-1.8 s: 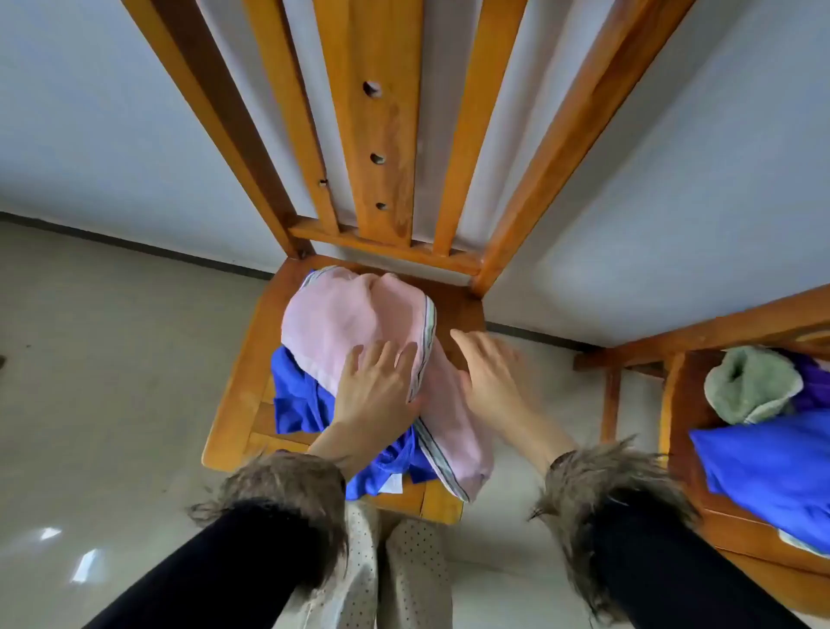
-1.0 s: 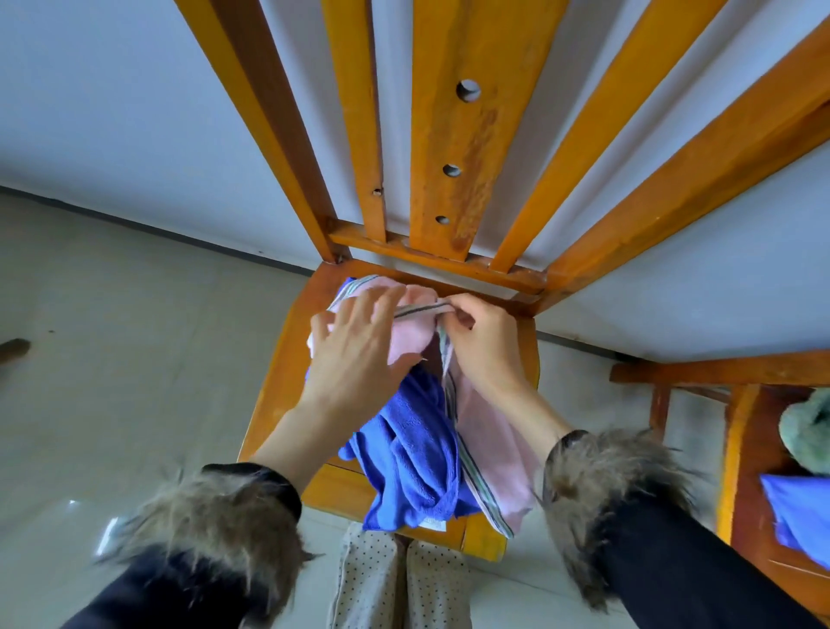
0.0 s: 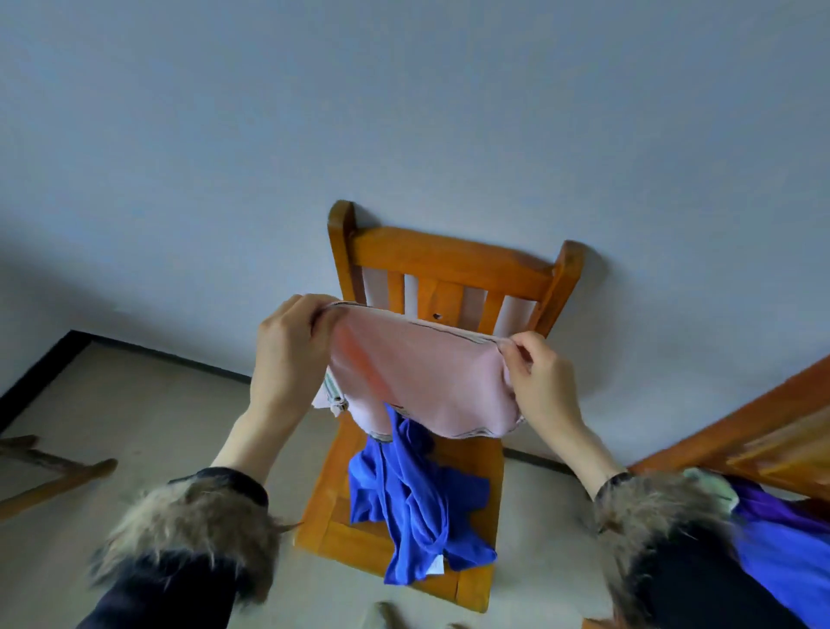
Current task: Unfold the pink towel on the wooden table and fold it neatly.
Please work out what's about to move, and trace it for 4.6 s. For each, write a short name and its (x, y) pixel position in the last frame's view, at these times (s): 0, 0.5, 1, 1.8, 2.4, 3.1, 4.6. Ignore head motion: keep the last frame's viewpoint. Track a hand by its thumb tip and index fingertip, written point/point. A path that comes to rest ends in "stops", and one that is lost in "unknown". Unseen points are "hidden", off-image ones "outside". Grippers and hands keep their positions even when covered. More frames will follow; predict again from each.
pink towel with striped edges: (421, 370) outside outside outside outside outside outside
left hand: (331, 311)/(341, 309) outside unknown
right hand: (506, 344)/(502, 350) (172, 318)/(154, 315) outside outside outside outside outside

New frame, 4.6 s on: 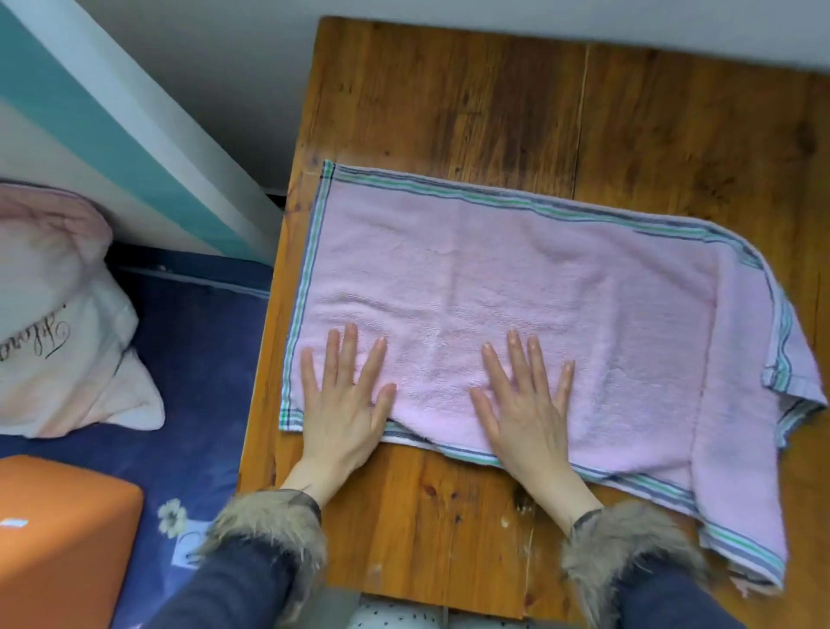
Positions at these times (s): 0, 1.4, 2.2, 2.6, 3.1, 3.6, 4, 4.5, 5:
pink towel with striped edges: (538, 331) (558, 337) (578, 339) (579, 341) (555, 339) (506, 333) (522, 348) (509, 349) (528, 359)
left hand: (389, 384)/(377, 337) (628, 410)/(619, 344) (722, 332)/(712, 350) (725, 314)/(736, 330) (637, 308)/(632, 304) (645, 434)/(624, 428) (578, 389)/(578, 396) (586, 442)/(570, 415) (618, 406)/(602, 424)
right hand: (475, 389)/(487, 346) (757, 378)/(769, 349) (725, 354)/(709, 337) (775, 424)/(784, 394) (707, 401)/(685, 393) (657, 353)/(678, 299) (683, 321)/(693, 299) (632, 300)/(632, 285) (683, 261)/(672, 259)

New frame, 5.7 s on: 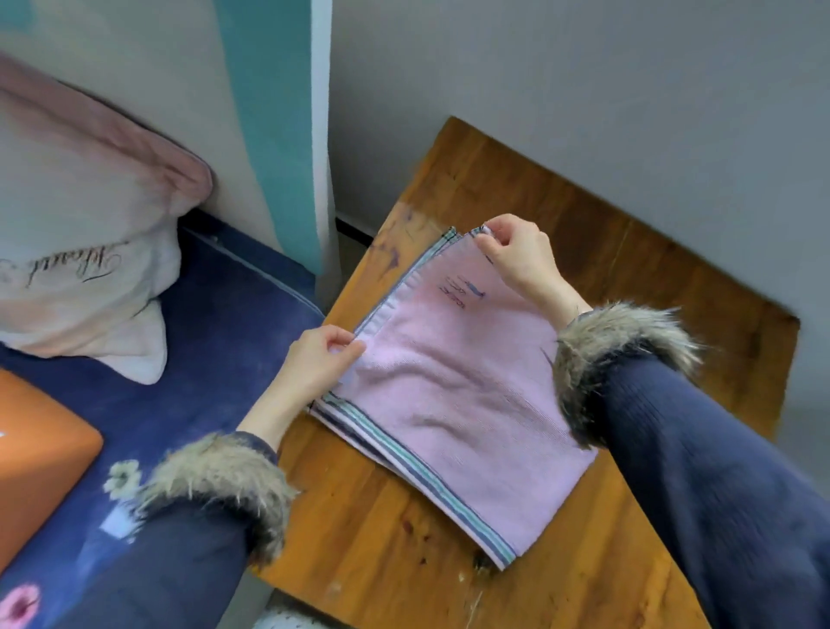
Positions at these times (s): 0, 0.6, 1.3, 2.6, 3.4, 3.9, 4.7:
pink towel with striped edges: (460, 396) (469, 406) (476, 472) (487, 478) (800, 456) (760, 516) (639, 522)
left hand: (363, 340)/(359, 340) (369, 341)/(361, 330) (463, 336)/(463, 318) (424, 312)/(418, 310) (601, 237)/(647, 243) (609, 239)/(685, 210) (515, 323)/(542, 343)
right hand: (478, 232)/(479, 228) (484, 325)/(507, 290) (567, 442)/(606, 433) (620, 390)/(625, 405) outside outside outside

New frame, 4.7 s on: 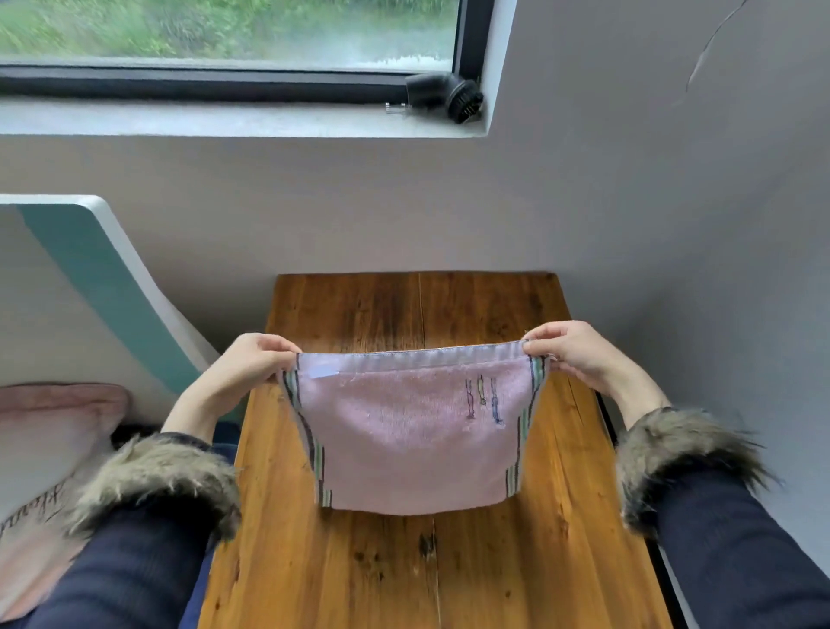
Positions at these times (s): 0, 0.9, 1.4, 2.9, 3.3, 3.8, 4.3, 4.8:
pink towel with striped edges: (415, 428) (412, 391) (410, 387) stops
left hand: (293, 364)/(303, 366) (330, 302)/(328, 292) (374, 354)/(370, 330) (324, 455)/(316, 437) (394, 448)/(388, 420) (332, 461)/(322, 442) (326, 489)/(338, 475) (325, 485)/(333, 477)
right hand: (523, 351)/(519, 349) (475, 296)/(477, 290) (453, 354)/(459, 331) (508, 448)/(514, 437) (432, 448)/(439, 418) (461, 458)/(468, 423) (471, 477)/(469, 446) (505, 482)/(489, 455)

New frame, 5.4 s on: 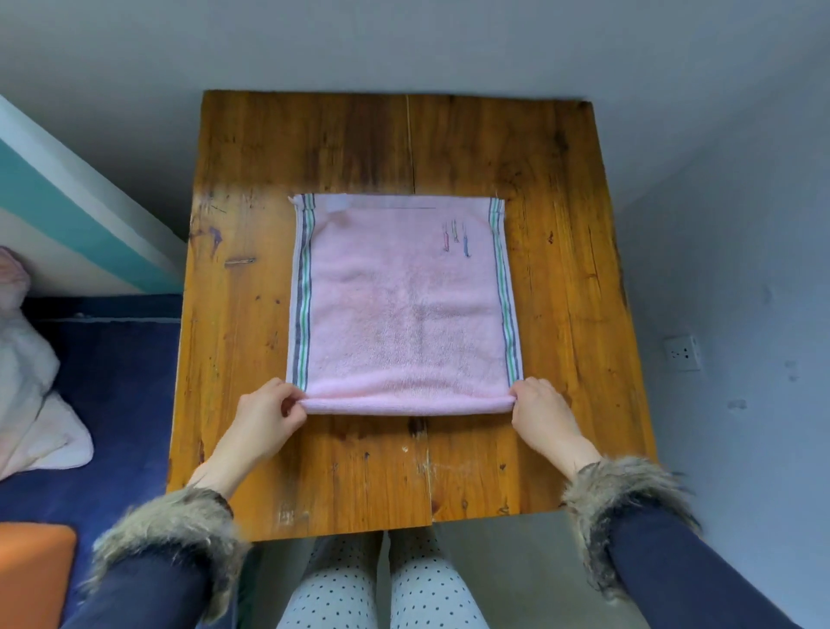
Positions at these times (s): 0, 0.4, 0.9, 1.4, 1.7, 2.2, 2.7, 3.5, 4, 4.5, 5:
pink towel with striped edges: (405, 305) (404, 281) (404, 250) (402, 257) (402, 255) (401, 250) (406, 252) (411, 248) (454, 246) (461, 253) (463, 250)
left hand: (302, 402)/(305, 399) (282, 298)/(285, 297) (289, 182)/(293, 182) (301, 175)/(286, 163) (391, 240)/(389, 212) (325, 246)/(314, 212) (302, 261)/(280, 257) (323, 218)/(322, 210) (481, 232)/(480, 223) (507, 255)/(503, 240) (460, 258)/(465, 220)
right hand: (525, 397)/(513, 395) (536, 294)/(532, 301) (523, 189)/(517, 193) (508, 188)/(516, 182) (424, 241)/(429, 214) (466, 251)/(474, 222) (401, 272)/(411, 238) (398, 272)/(404, 241) (519, 285)/(509, 276) (520, 283)/(500, 292) (500, 239)/(505, 258)

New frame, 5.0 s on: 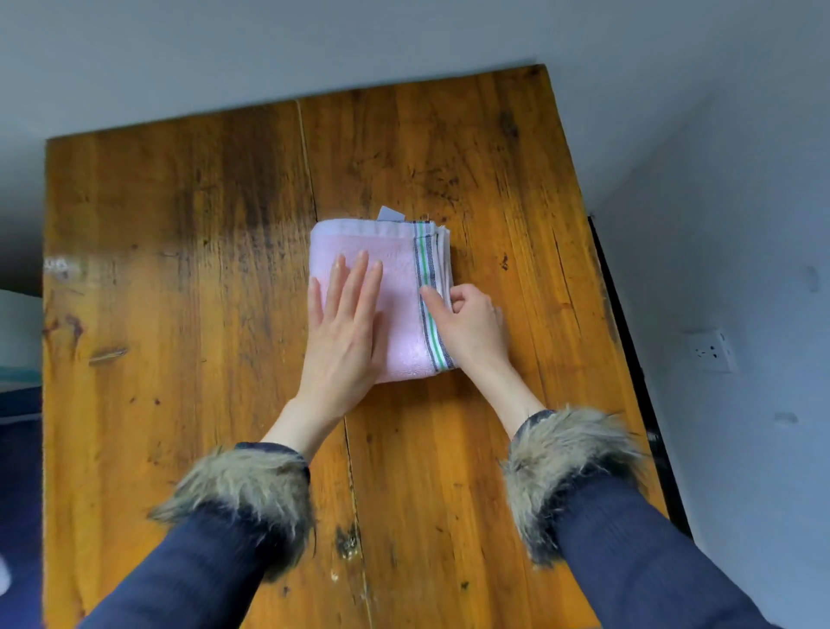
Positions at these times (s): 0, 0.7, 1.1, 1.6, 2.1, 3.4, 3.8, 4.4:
pink towel with striped edges: (383, 301) (388, 299) (388, 304) (386, 306) (321, 405) outside outside outside
left hand: (375, 317)/(374, 265) (386, 296)/(384, 254) (385, 284)/(382, 240) (343, 300)/(318, 288) (263, 422)/(251, 397) outside outside outside
right hand: (426, 283)/(438, 307) (410, 284)/(415, 241) (404, 288)/(410, 241) (432, 288)/(441, 298) (364, 366)/(370, 366) outside outside outside

